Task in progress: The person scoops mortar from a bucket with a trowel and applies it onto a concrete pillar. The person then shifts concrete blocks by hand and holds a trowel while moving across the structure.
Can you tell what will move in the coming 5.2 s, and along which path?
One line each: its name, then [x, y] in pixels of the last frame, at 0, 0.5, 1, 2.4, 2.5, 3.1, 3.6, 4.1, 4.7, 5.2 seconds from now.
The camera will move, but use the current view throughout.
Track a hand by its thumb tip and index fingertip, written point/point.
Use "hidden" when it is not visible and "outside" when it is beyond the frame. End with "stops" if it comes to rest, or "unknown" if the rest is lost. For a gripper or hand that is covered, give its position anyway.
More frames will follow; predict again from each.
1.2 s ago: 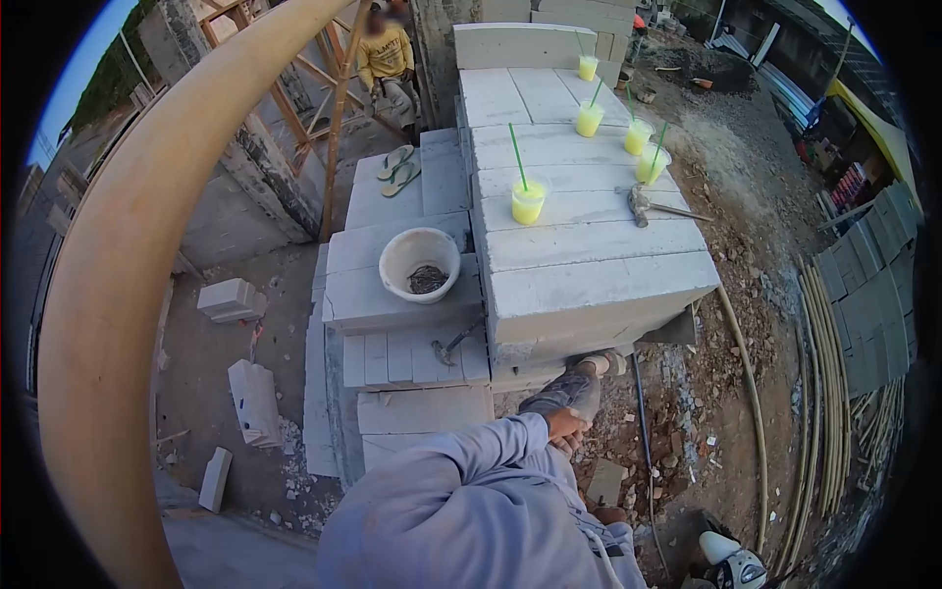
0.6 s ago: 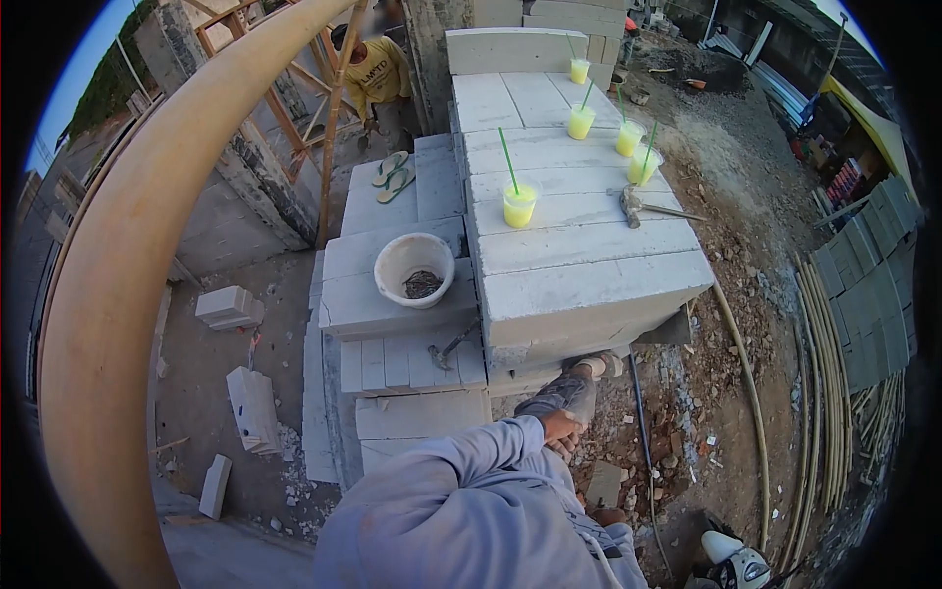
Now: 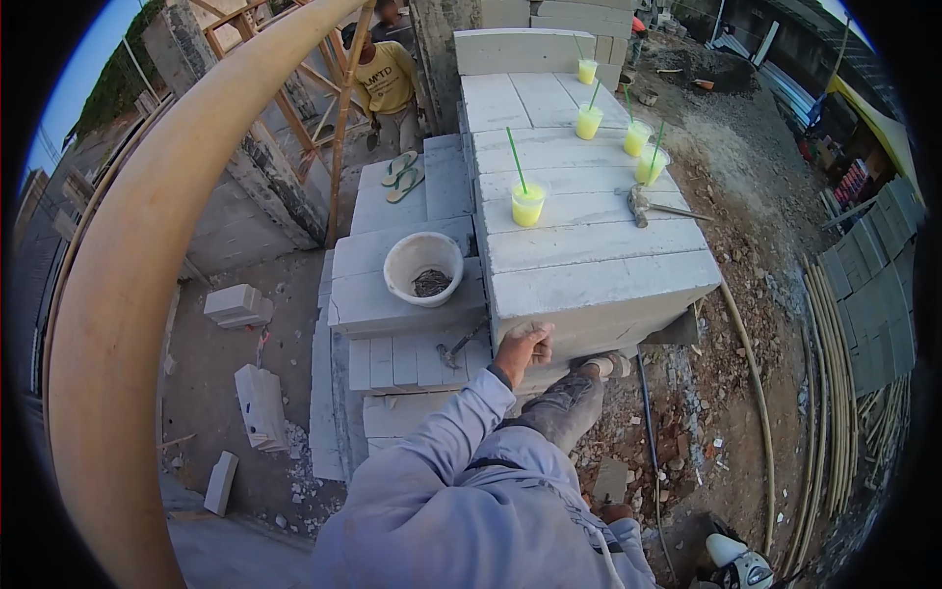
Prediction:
left hand: [543, 326]/[546, 329] [466, 241]/[472, 238] [565, 359]/[569, 357] [597, 396]/[587, 404] [588, 417]/[576, 420] [577, 419]/[563, 420] [587, 408]/[571, 407] [603, 405]/[603, 409] [604, 401]/[601, 408] [598, 401]/[595, 407]

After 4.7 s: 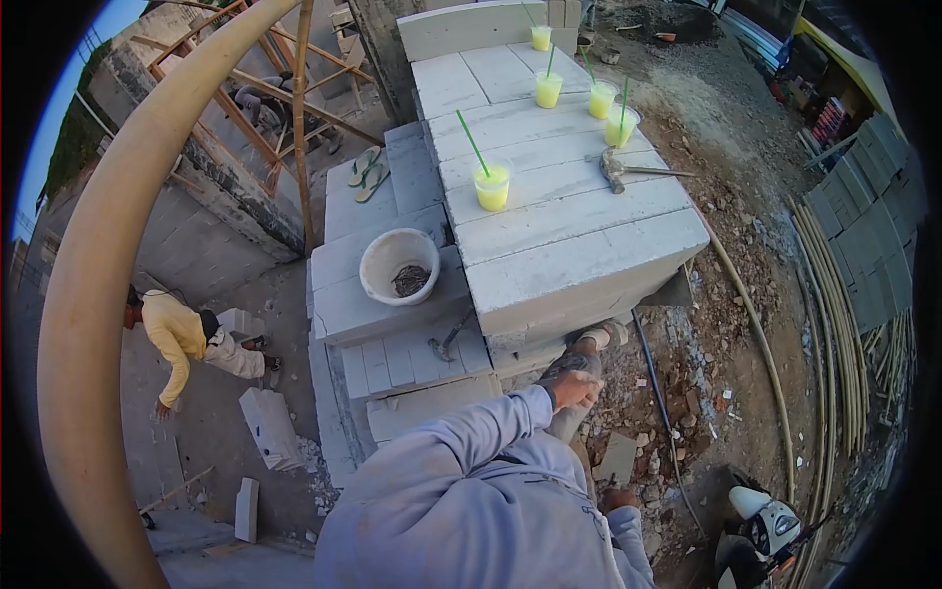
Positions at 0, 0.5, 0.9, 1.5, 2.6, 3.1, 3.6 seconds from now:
flat rectangular trowel with wooden handle: [615, 465] [616, 475] [613, 478] [588, 520] [493, 558] [497, 563] [573, 527]
left hand: [602, 383]/[599, 389] [595, 384]/[593, 390] [609, 393]/[607, 397] [629, 445]/[623, 447] [631, 498]/[621, 490] [610, 519]/[602, 510] [609, 504]/[594, 490]
right hand: [602, 496]/[606, 496] [603, 499]/[606, 499] [598, 509]/[599, 508] [562, 541]/[563, 537] [488, 547]/[482, 547] [466, 552]/[471, 550] [563, 517]/[553, 520]

